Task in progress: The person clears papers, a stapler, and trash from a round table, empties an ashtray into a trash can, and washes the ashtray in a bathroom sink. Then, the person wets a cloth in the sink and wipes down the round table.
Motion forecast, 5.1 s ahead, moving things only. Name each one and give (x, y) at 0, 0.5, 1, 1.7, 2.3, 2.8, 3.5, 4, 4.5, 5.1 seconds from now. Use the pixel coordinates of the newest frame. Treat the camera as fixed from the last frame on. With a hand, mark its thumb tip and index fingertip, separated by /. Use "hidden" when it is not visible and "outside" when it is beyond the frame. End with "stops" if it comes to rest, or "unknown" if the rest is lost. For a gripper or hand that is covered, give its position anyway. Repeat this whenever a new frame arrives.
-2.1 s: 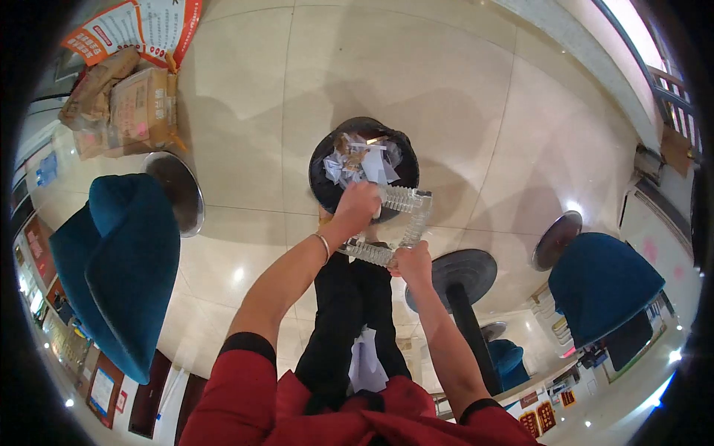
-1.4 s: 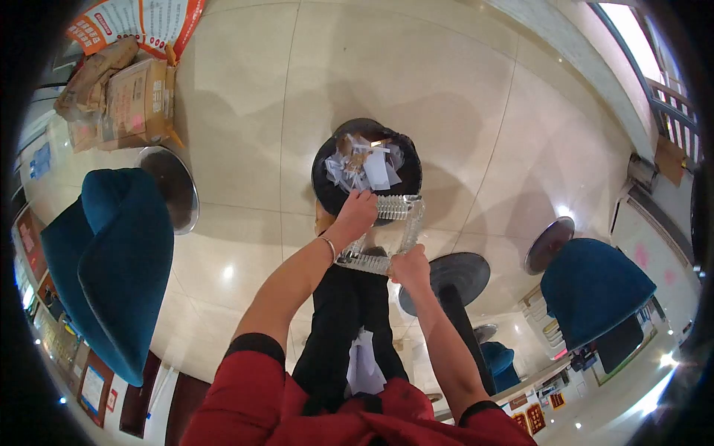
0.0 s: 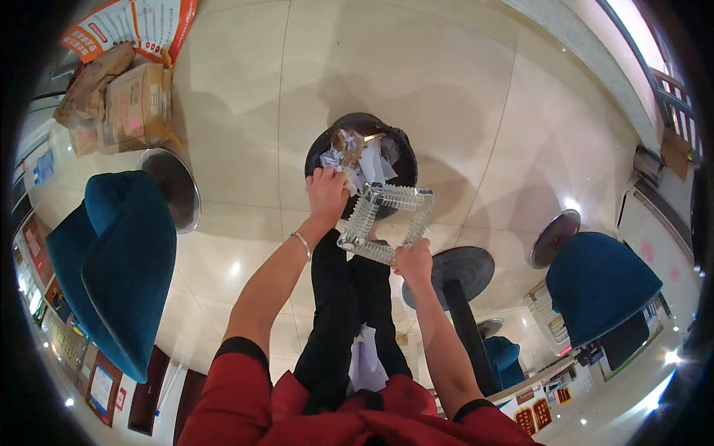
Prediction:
square glass ashtray: (386, 222) (385, 223) (385, 220) (377, 221) (373, 226) (369, 218) (365, 229) (391, 217) (385, 224) (396, 232)
crumpled white tissue: (349, 184) (351, 176) (356, 186) (386, 207) (392, 223) (385, 246) (380, 224) (377, 208) (390, 229) (353, 177)
left hand: (345, 188)/(344, 184) (364, 199)/(361, 188) (353, 192)/(348, 184) (385, 216)/(382, 209) (388, 231)/(388, 224) (376, 252)/(379, 247) (385, 211)/(384, 212) (371, 211)/(370, 210) (382, 226)/(383, 225) (345, 188)/(345, 172)
right hand: (402, 248)/(414, 248) (395, 250)/(412, 247) (400, 248)/(413, 249) (393, 250)/(408, 249) (390, 257)/(405, 255) (383, 254)/(398, 251) (383, 260)/(393, 257) (399, 251)/(417, 247) (398, 257)/(414, 252) (406, 266)/(419, 265)

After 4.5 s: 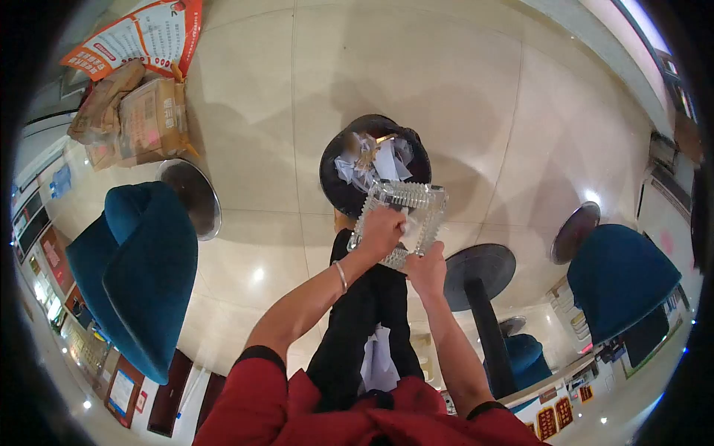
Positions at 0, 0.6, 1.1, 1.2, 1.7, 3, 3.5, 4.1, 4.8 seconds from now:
square glass ashtray: (399, 224) (411, 232) (455, 272) (458, 285) (449, 357) outside (267, 444) (275, 442) (322, 445)
bunch of white papers: (378, 359) (378, 359) (370, 366) (361, 356) (354, 340) outside outside (328, 443) (362, 444)
crumpled white tissue: (405, 229) (367, 179) hidden hidden hidden hidden hidden hidden hidden
left hand: (397, 226)/(398, 225) (359, 190)/(359, 175) (353, 370)/(386, 369) (349, 363)/(362, 363) (333, 358)/(333, 351) outside outside outside outside
right hand: (413, 256)/(429, 251) (422, 265)/(435, 264) (453, 308)/(459, 308) (447, 322)/(449, 324) (430, 376)/(424, 371) outside outside/(260, 443) (267, 444)/(267, 441) outside/(315, 445)

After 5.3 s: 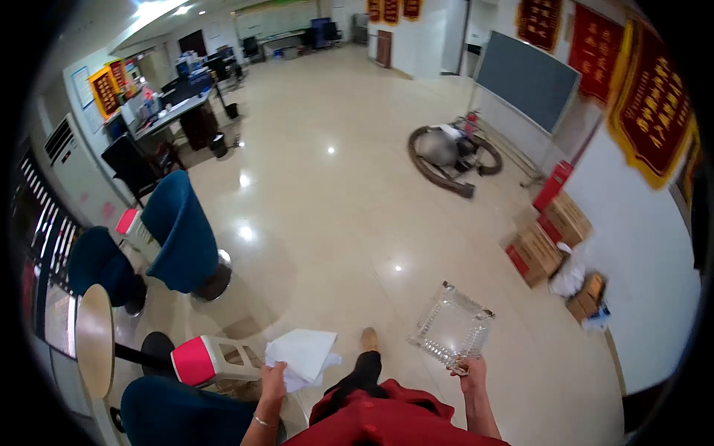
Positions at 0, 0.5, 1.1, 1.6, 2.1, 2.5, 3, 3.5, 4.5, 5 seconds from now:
square glass ashtray: (453, 327) (454, 210) (388, 111) (382, 93) (360, 70) (353, 59) (370, 56) (374, 50) (366, 40) (363, 37)
bunch of white papers: (301, 357) (342, 180) (315, 133) (322, 84) (316, 64) (319, 60) (342, 51) (346, 48) (344, 40) (343, 34)
left hand: (286, 361)/(286, 353) (326, 187)/(326, 183) (310, 134)/(306, 135) (316, 85)/(315, 87) (312, 64)/(311, 66) (316, 59)/(315, 60) (338, 50)/(338, 51) (344, 47)/(343, 47) (342, 39)/(341, 40) (341, 34)/(341, 34)
right hand: (465, 359)/(464, 350) (465, 228)/(463, 228) (399, 117)/(399, 119) (387, 94)/(387, 96) (366, 70)/(366, 72) (357, 59)/(357, 60) (372, 56)/(372, 57) (376, 50)/(376, 51) (369, 40)/(369, 40) (365, 36)/(365, 38)

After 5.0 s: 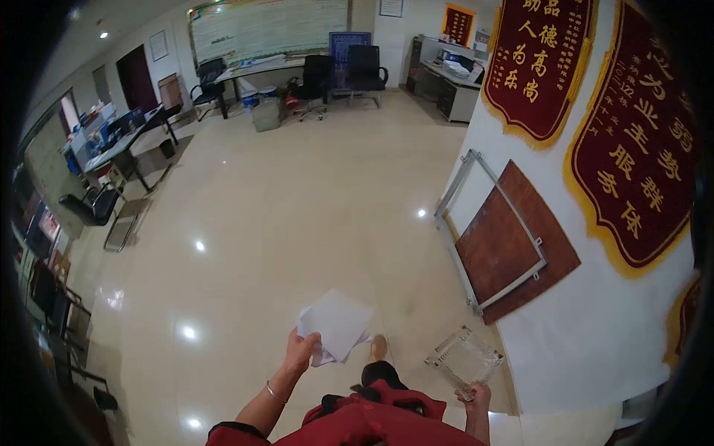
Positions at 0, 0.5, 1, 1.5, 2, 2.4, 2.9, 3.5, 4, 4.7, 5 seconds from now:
square glass ashtray: (464, 361) (432, 192) (423, 130) (431, 106) (454, 99) (478, 102) (496, 97) (519, 107) (528, 104) (535, 106) (536, 103)
bunch of white papers: (335, 327) (339, 172) (372, 105) (385, 89) (415, 76) (456, 72) (469, 77) (502, 77) (509, 81) stops
left hand: (316, 336)/(317, 326) (324, 193)/(323, 192) (364, 114)/(363, 113) (378, 94)/(375, 94) (410, 80)/(409, 80) (449, 77)/(449, 77) (464, 80)/(464, 80) (497, 81)/(497, 82) (504, 85)/(503, 85) (511, 87)/(509, 87) (509, 88)/(508, 87)
right hand: (471, 382)/(468, 378) (444, 205)/(442, 208) (428, 136)/(426, 140) (436, 109)/(435, 111) (455, 100)/(454, 102) (478, 103)/(477, 104) (496, 98)/(496, 99) (518, 107)/(518, 107) (529, 104)/(528, 105) (536, 105)/(536, 106) (537, 103)/(537, 104)

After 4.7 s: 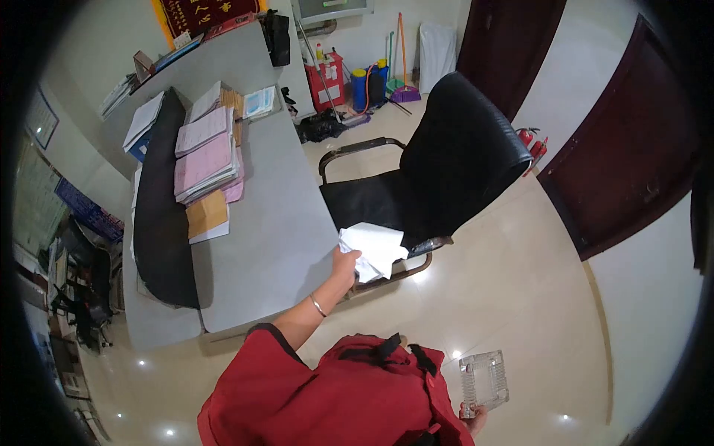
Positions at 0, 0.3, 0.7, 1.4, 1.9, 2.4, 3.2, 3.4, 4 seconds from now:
square glass ashtray: (483, 381) (505, 342) (495, 318) (503, 330) (470, 430) outside outside outside hidden
bunch of white papers: (373, 250) (379, 217) (374, 192) (398, 191) (440, 229) hidden hidden hidden hidden
left hand: (361, 251)/(358, 241) (366, 228)/(361, 217) (364, 205)/(360, 198) (386, 202)/(376, 191) (486, 326)/(493, 321) outside outside outside unknown
right hand: (477, 404)/(475, 402) (503, 367)/(501, 367) (493, 343)/(489, 342) (486, 354)/(485, 350) (440, 443)/(443, 445) outside outside outside unknown

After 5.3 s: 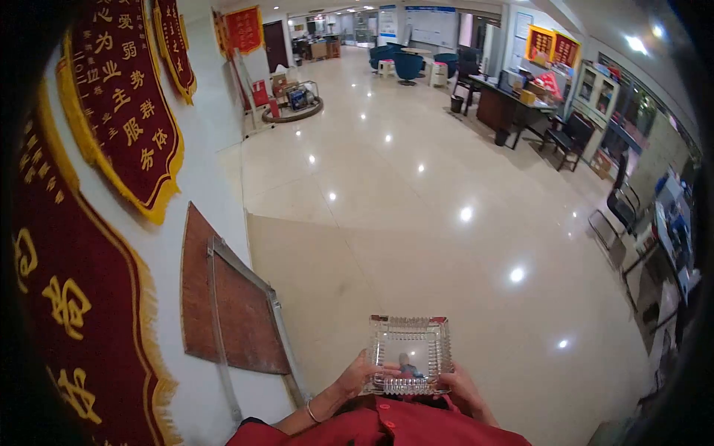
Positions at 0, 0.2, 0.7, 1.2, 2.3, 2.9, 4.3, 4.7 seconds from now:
square glass ashtray: (409, 355) (393, 271) (334, 161) (310, 111) (230, 103) (184, 119) (109, 160) (103, 167)
left hand: (382, 368)/(388, 349) (370, 290)/(373, 280) (322, 168)/(323, 170) (302, 116)/(303, 119) (229, 101)/(227, 107) (183, 119)/(181, 122) (109, 160)/(108, 163) (104, 166)/(102, 170)
right hand: (435, 378)/(431, 371) (422, 283)/(421, 280) (355, 159)/(354, 163) (323, 106)/(320, 111) (239, 99)/(238, 102) (191, 115)/(190, 117) (111, 157)/(112, 160) (99, 174)/(98, 175)

